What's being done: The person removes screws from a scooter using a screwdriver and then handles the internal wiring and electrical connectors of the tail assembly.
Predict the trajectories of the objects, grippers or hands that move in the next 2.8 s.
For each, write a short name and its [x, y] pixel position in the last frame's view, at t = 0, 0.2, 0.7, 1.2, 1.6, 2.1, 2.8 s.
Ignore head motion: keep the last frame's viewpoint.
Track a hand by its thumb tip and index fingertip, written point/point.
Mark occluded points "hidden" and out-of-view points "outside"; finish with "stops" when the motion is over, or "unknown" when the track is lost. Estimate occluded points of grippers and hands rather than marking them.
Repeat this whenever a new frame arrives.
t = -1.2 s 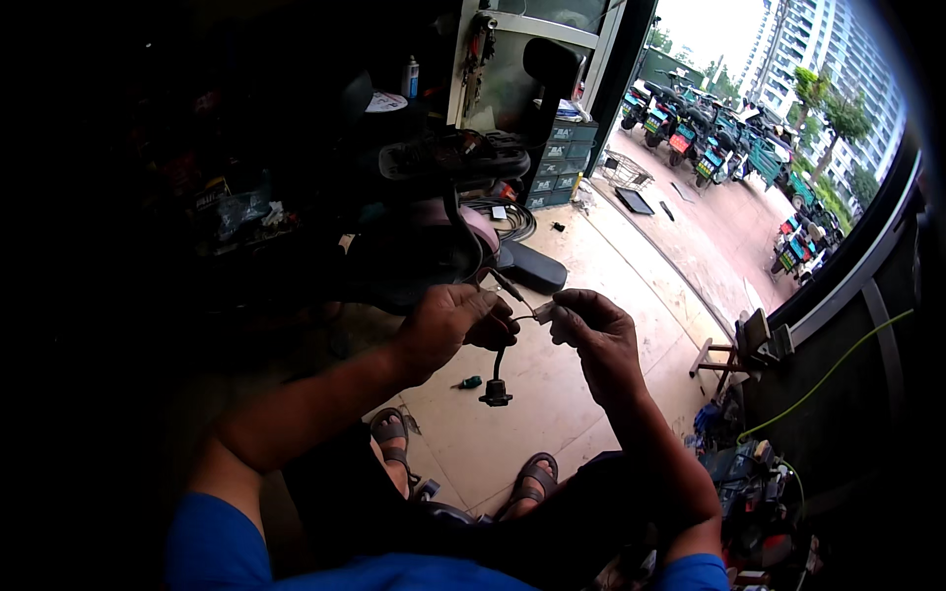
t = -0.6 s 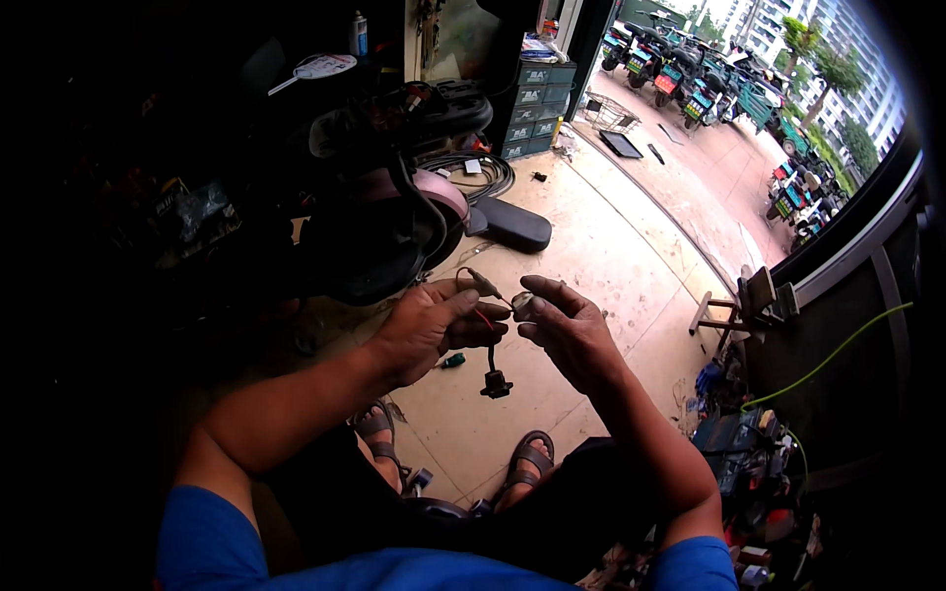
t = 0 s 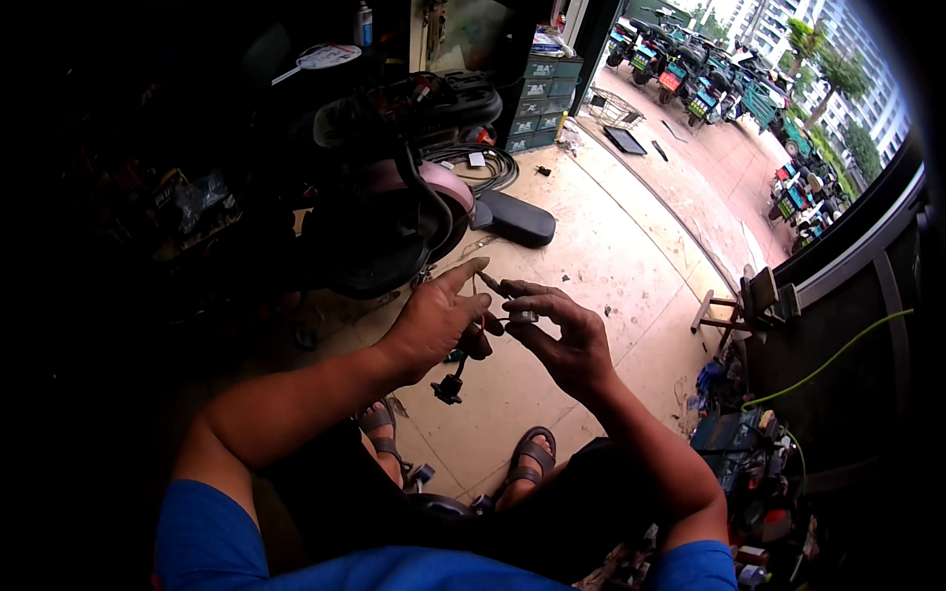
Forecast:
black charging socket with wires and white connector: [479, 331] [472, 335] [499, 334] [482, 329] [486, 329] [493, 324] [494, 322]
left hand: [486, 296]/[488, 271] [492, 314]/[506, 325] [500, 320]/[510, 324] [495, 307]/[501, 292] [487, 308]/[488, 298] [484, 302]/[490, 298] [468, 267]/[482, 278]
right hand: [515, 326]/[512, 302] [518, 319]/[519, 285] [526, 304]/[520, 275] [520, 315]/[505, 300] [530, 296]/[519, 294] [537, 298]/[525, 279] [513, 317]/[506, 291]

